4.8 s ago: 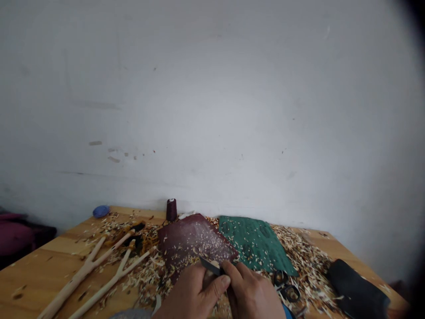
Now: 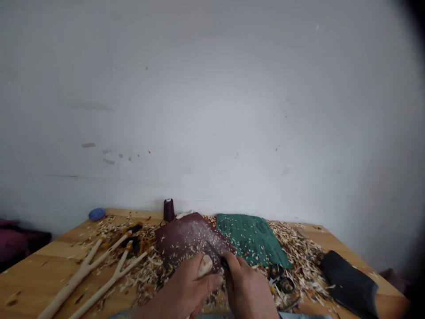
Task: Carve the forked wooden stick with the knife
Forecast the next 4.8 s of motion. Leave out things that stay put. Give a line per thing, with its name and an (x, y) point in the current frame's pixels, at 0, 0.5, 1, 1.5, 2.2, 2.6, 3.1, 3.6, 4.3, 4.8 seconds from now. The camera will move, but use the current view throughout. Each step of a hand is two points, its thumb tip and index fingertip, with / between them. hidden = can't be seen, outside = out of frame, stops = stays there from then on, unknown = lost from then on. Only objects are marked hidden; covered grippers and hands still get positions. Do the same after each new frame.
pale peeled forked wooden stick: (205, 265) (204, 266) (210, 273) (206, 268) (205, 271) (203, 266) (194, 290) (201, 307) outside outside
knife with blue and black handle: (224, 263) (215, 270) (221, 266) (218, 272) (217, 269) (227, 258) (218, 268) (235, 253) (206, 286) (201, 304)
left hand: (222, 274)/(213, 278) (223, 277)/(214, 290) (224, 276)/(216, 289) (229, 276)/(219, 289) (223, 272)/(217, 289) (218, 268)/(208, 281) (212, 262)/(207, 271) (196, 243)/(201, 256) (191, 308)/(192, 313) outside
right hand: (233, 273)/(221, 259) (226, 280)/(214, 265) (239, 279)/(222, 259) (225, 279)/(215, 269) (231, 278)/(217, 266) (236, 266)/(224, 254) (230, 277)/(218, 268) (236, 257)/(228, 251) (210, 293)/(207, 292) (209, 311)/(199, 302)

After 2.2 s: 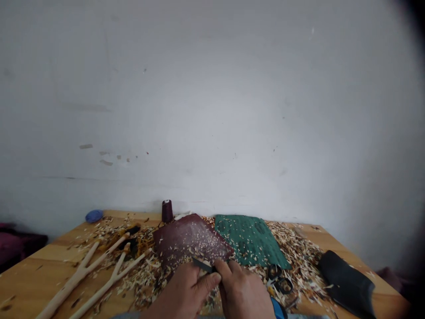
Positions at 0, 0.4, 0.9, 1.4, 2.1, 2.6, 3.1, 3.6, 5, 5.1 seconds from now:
pale peeled forked wooden stick: (203, 272) (201, 267) (192, 292) (199, 309) outside outside outside outside outside outside
knife with blue and black handle: (215, 270) (225, 259) (217, 269) (234, 253) (204, 287) (199, 306) outside outside stops
left hand: (221, 273)/(215, 290) (216, 269)/(206, 282) (210, 263)/(205, 273) (194, 244)/(199, 258) (189, 309)/(189, 315) outside outside outside outside outside
right hand: (229, 279)/(215, 267) (234, 267)/(223, 255) (228, 278)/(216, 269) (234, 258)/(227, 252) (208, 295)/(205, 294) (207, 312)/(197, 303) outside outside stops

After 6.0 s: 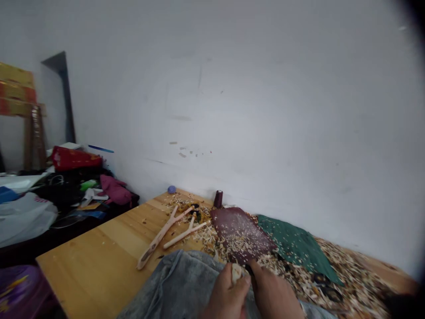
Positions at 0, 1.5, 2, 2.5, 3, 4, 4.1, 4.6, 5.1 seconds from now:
pale peeled forked wooden stick: (236, 275) (239, 279) outside outside outside outside outside outside (230, 314)
knife with blue and black handle: (249, 269) (252, 273) (242, 273) stops
left hand: (250, 275)/(245, 276) (253, 274)/(246, 285) (251, 271)/(243, 278) (250, 273)/(245, 283) (250, 272)/(245, 280) (248, 272)/(242, 286) (250, 272)/(242, 286) (249, 272)/(242, 285) (233, 272)/(239, 290)
right hand: (259, 278)/(247, 270) (263, 279)/(252, 277) (256, 283)/(244, 279) (257, 281)/(247, 279) (256, 282)/(246, 280) (258, 282)/(246, 280) (257, 282)/(247, 279) (256, 282)/(245, 280) (248, 277)/(241, 279)

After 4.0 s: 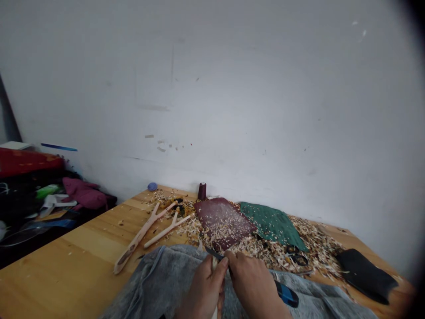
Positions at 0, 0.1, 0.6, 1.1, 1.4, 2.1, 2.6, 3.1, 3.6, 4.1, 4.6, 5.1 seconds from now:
pale peeled forked wooden stick: (215, 310) (215, 309) (214, 309) (209, 299) (210, 301) (210, 304) (214, 308) (210, 305) (210, 305) (216, 306) (211, 299) (211, 301)
left hand: (228, 257)/(223, 271) (230, 257)/(223, 271) (228, 257)/(224, 270) (211, 260)/(219, 275) (222, 261)/(223, 266) (227, 261)/(222, 268) (229, 260)/(222, 270) (228, 264)/(223, 270) (228, 260)/(220, 274) (233, 267)/(226, 283) (218, 262)/(221, 269) (222, 264)/(218, 269)
right hand: (238, 264)/(228, 265) (237, 264)/(228, 264) (236, 264)/(226, 265) (228, 262)/(223, 265) (232, 267)/(223, 265) (235, 268)/(223, 264) (239, 269)/(226, 263) (232, 269)/(224, 266) (234, 267)/(224, 267) (237, 264)/(229, 263) (233, 257)/(227, 259) (232, 265)/(227, 267)

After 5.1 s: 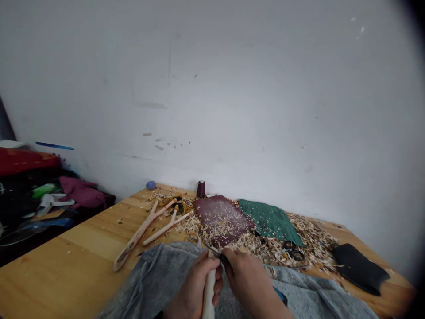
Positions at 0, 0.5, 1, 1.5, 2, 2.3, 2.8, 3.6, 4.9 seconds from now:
pale peeled forked wooden stick: (209, 296) (210, 299) (210, 301) (212, 303) (211, 305) stops
right hand: (230, 261)/(225, 263) (230, 263)/(222, 263) (231, 266)/(221, 262) (232, 263)/(223, 260) (231, 262)/(222, 258) (227, 263)/(220, 260) (230, 262)/(220, 252) (227, 263)/(220, 256) (226, 263)/(218, 258)

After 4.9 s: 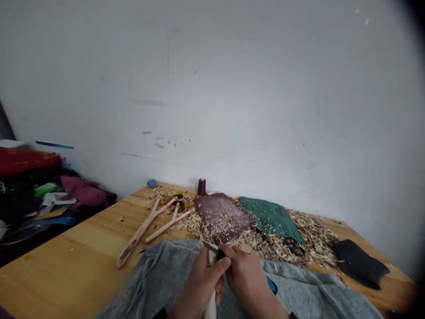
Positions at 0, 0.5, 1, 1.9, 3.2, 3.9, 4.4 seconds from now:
pale peeled forked wooden stick: (212, 302) (211, 302) (215, 305) (213, 306) (212, 303) (214, 311) (212, 312)
left hand: (230, 256)/(222, 261) (227, 254)/(222, 262) (228, 254)/(224, 263) (225, 255)/(222, 262) (229, 255)/(222, 274) (230, 258)/(229, 271) (224, 257)/(221, 273)
right hand: (228, 260)/(219, 254) (227, 262)/(219, 257) (233, 261)/(224, 259) (233, 263)/(223, 262) (232, 259)/(225, 258) stops

